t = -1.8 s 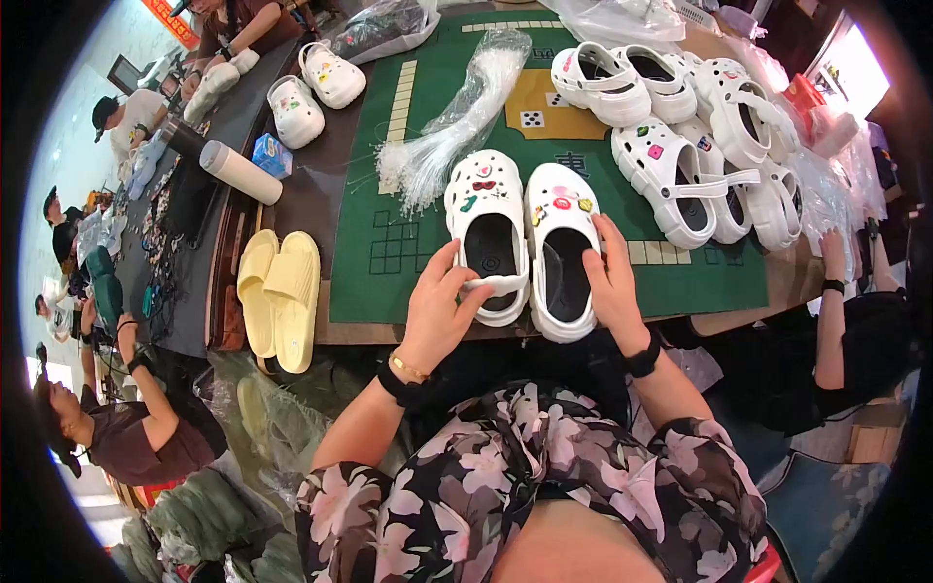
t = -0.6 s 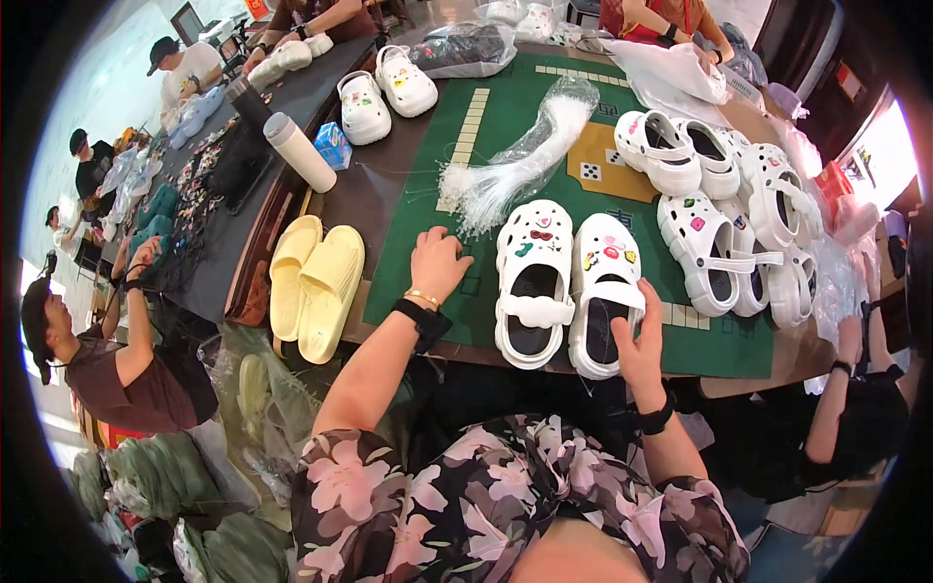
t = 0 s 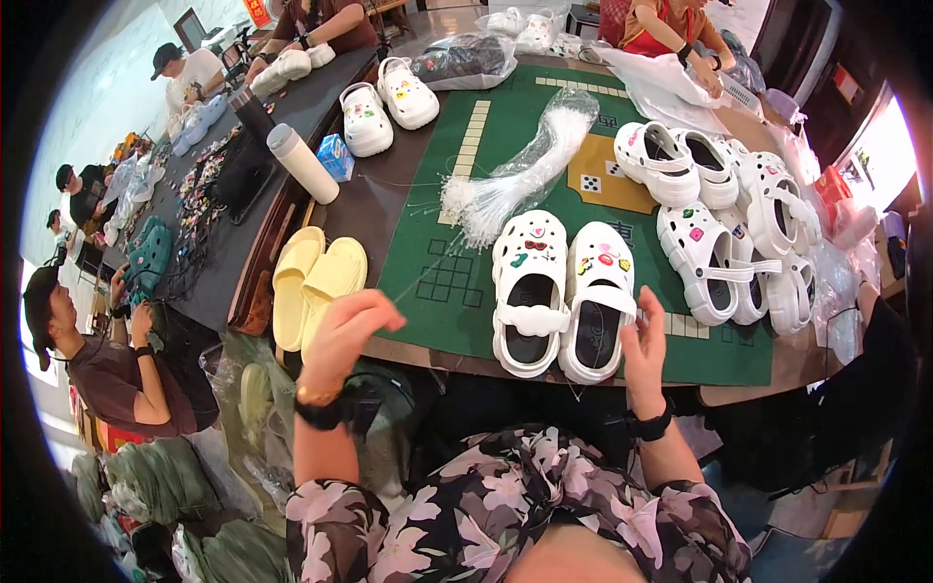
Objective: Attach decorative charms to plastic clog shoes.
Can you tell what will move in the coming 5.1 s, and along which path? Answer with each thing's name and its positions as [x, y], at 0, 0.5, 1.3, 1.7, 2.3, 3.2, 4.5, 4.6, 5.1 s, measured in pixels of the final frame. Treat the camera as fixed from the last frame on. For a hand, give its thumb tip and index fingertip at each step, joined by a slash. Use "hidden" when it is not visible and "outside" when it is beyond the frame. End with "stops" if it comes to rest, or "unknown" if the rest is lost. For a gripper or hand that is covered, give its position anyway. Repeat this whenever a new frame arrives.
thin clear plastic loop tie: [418, 280] [511, 400] [519, 340] [510, 325] [559, 308] [609, 301] [592, 273] [587, 271] [578, 275]
left hand: [384, 314]/[392, 326] [484, 423]/[479, 424] [519, 309]/[515, 304] [524, 301]/[524, 297] [508, 224]/[516, 228] [627, 291]/[627, 286] [590, 268]/[586, 263] [579, 267]/[576, 266] [567, 270]/[565, 271]
right hand: [624, 326]/[642, 294] [543, 399]/[529, 343] [538, 344]/[520, 355] [527, 337]/[508, 344] [630, 383]/[628, 378] [594, 344]/[589, 323] [592, 280]/[599, 274] [595, 279]/[599, 274] [588, 284]/[592, 279]

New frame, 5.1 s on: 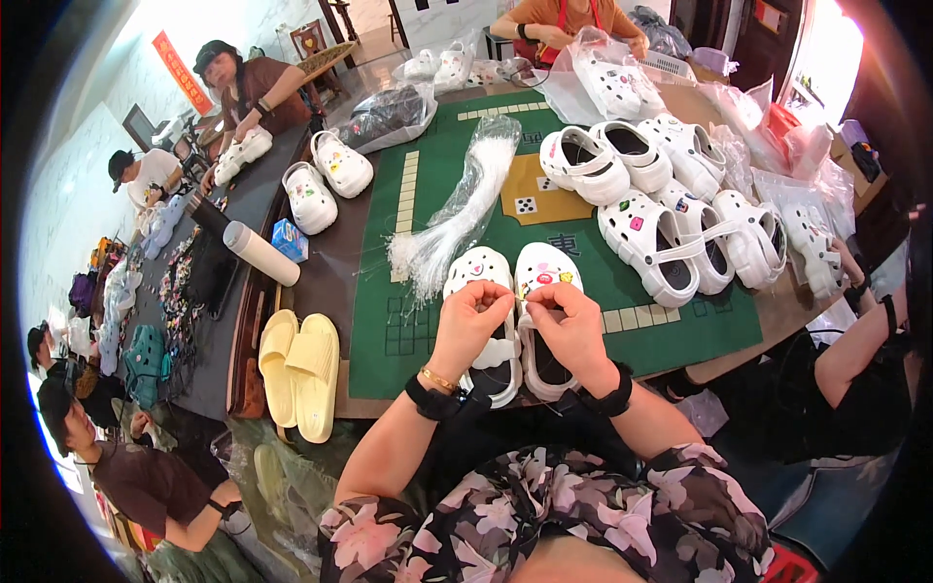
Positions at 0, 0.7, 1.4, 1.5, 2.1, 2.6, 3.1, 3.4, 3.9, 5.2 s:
thin clear plastic loop tie: [520, 300] [520, 299] [520, 299] [520, 300] [523, 303] [538, 294] [537, 291] [542, 282] [540, 294] hidden
left hand: [509, 299]/[509, 300] [508, 299]/[510, 299] [509, 296]/[509, 297] [507, 296]/[508, 296] [514, 304]/[516, 303] [532, 302]/[525, 295] [532, 314]/[527, 302] [538, 317]/[536, 302] [514, 316]/[509, 297] unknown
right hand: [532, 306]/[535, 301] [531, 306]/[533, 302] [533, 306]/[535, 302] [533, 306]/[535, 301] [533, 308]/[535, 304] [553, 299]/[554, 297] [546, 305]/[548, 298] [545, 308]/[544, 299] [565, 305]/[564, 295] [543, 361]/[546, 359]

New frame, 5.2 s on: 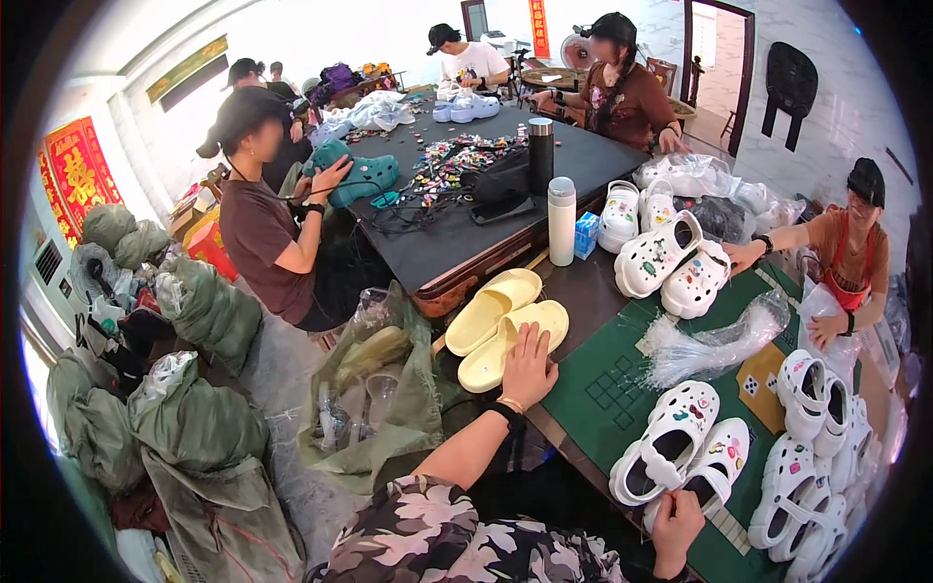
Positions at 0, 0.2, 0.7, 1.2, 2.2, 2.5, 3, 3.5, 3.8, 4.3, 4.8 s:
white clog with bow and music-note charms: [666, 440] [666, 440] [666, 440] [666, 440] [666, 440] [664, 445] [667, 431] [683, 449] [841, 437] [841, 458] [844, 453]
white clog with pink and star charms: [709, 471] [707, 471] [707, 470] [709, 469] [707, 472] [706, 479] [709, 467] [738, 471] [870, 468] [852, 501] [849, 497]
pale yellow slide sandal: [491, 309] [491, 309] [491, 309] [491, 309] [491, 309] [491, 309] [491, 309] [491, 309] [492, 303] [514, 326] [556, 357]
pale yellow slide sandal with sticker: [515, 343] [515, 343] [515, 343] [515, 343] [515, 343] [515, 343] [515, 343] [515, 343] [509, 338] [566, 338] [588, 408]
right hand: [669, 499]/[672, 499] [669, 499]/[672, 500] [668, 499]/[672, 501] [668, 499]/[672, 499] [676, 487]/[695, 481] [663, 492]/[701, 475] [663, 468]/[696, 462] [705, 483]/[720, 467] [852, 462]/[865, 462] [851, 486]/[870, 474] [781, 511]/[790, 500]

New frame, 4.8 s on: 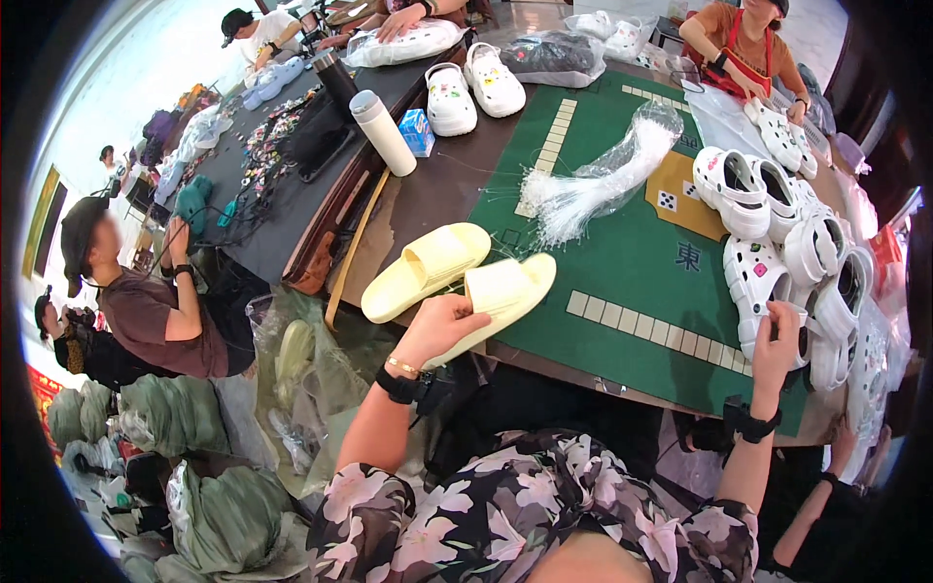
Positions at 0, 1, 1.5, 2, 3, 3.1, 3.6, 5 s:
pale yellow slide sandal: [426, 270] [566, 277] [580, 309] [574, 320] stops
pale yellow slide sandal with sticker: [493, 302] [622, 320] [633, 322] [628, 321] [629, 317] [629, 316] [642, 312] [642, 312]
thin clear plastic loop tie: hidden hidden hidden hidden hidden hidden [575, 369] [568, 289]
left hand: [487, 322]/[481, 314] [586, 322]/[564, 311] [558, 328]/[547, 285] [489, 249]/[482, 220] [353, 285]/[347, 286] [361, 286]/[356, 285] [552, 369]/[550, 362] [555, 292]/[551, 276]
right hand: [769, 321]/[773, 307] [682, 329]/[690, 308] [644, 357]/[667, 325] [637, 358]/[654, 329] [647, 347]/[659, 322] [656, 347]/[669, 322] [596, 381]/[589, 362] [600, 314]/[603, 324]

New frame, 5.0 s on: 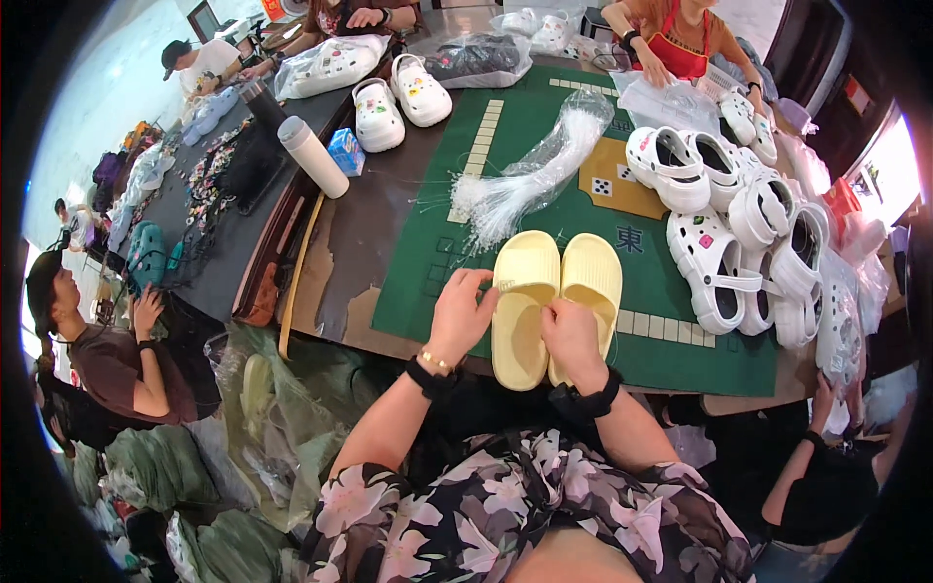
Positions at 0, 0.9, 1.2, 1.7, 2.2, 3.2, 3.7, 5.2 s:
pale yellow slide sandal with sticker: [588, 299] [588, 299] [579, 312] [585, 332] [585, 339] stops
thin clear plastic loop tie: [507, 289] [538, 260] [556, 272] [585, 291] [613, 311] [570, 293] hidden [566, 252]
left hand: [495, 294]/[489, 279] [517, 222]/[509, 225] [560, 259]/[558, 256] [575, 279]/[566, 275] [574, 280]/[564, 278] [568, 278]/[562, 275] [593, 273]/[589, 273] [573, 269]/[572, 272]
right hand: [544, 310]/[549, 319] [570, 323]/[573, 327] [590, 323]/[591, 319] [601, 337]/[605, 336] [648, 340]/[650, 339] [568, 348]/[568, 340] [577, 336]/[576, 330] [595, 351]/[589, 340]

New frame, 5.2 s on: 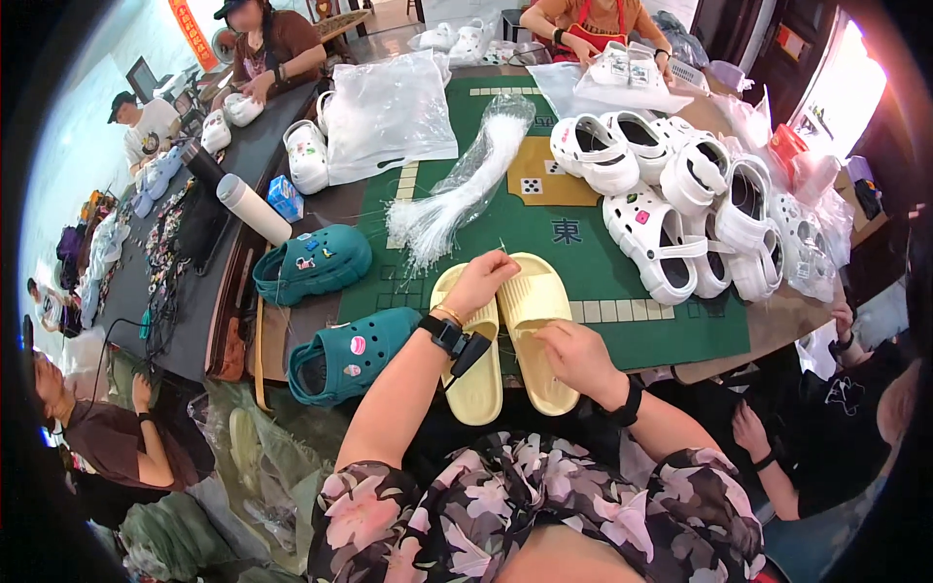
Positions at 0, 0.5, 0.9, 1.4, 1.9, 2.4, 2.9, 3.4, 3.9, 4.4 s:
thin clear plastic loop tie: [506, 255] [510, 257] [511, 254] [510, 253] [510, 254] [524, 252] [525, 250] [504, 257] stops
left hand: [517, 270]/[517, 273] [506, 259]/[509, 262] [503, 256]/[507, 259] [501, 254]/[505, 258] [504, 256]/[507, 259] [521, 256]/[519, 259] [519, 253]/[519, 256] [498, 262]/[502, 260] stops
right hand: [551, 345]/[543, 335] [515, 271]/[519, 263] [514, 265]/[516, 263] [517, 262]/[519, 265] [519, 263]/[517, 262] [531, 255]/[532, 262] [540, 240]/[537, 243] [514, 261]/[513, 257] stops

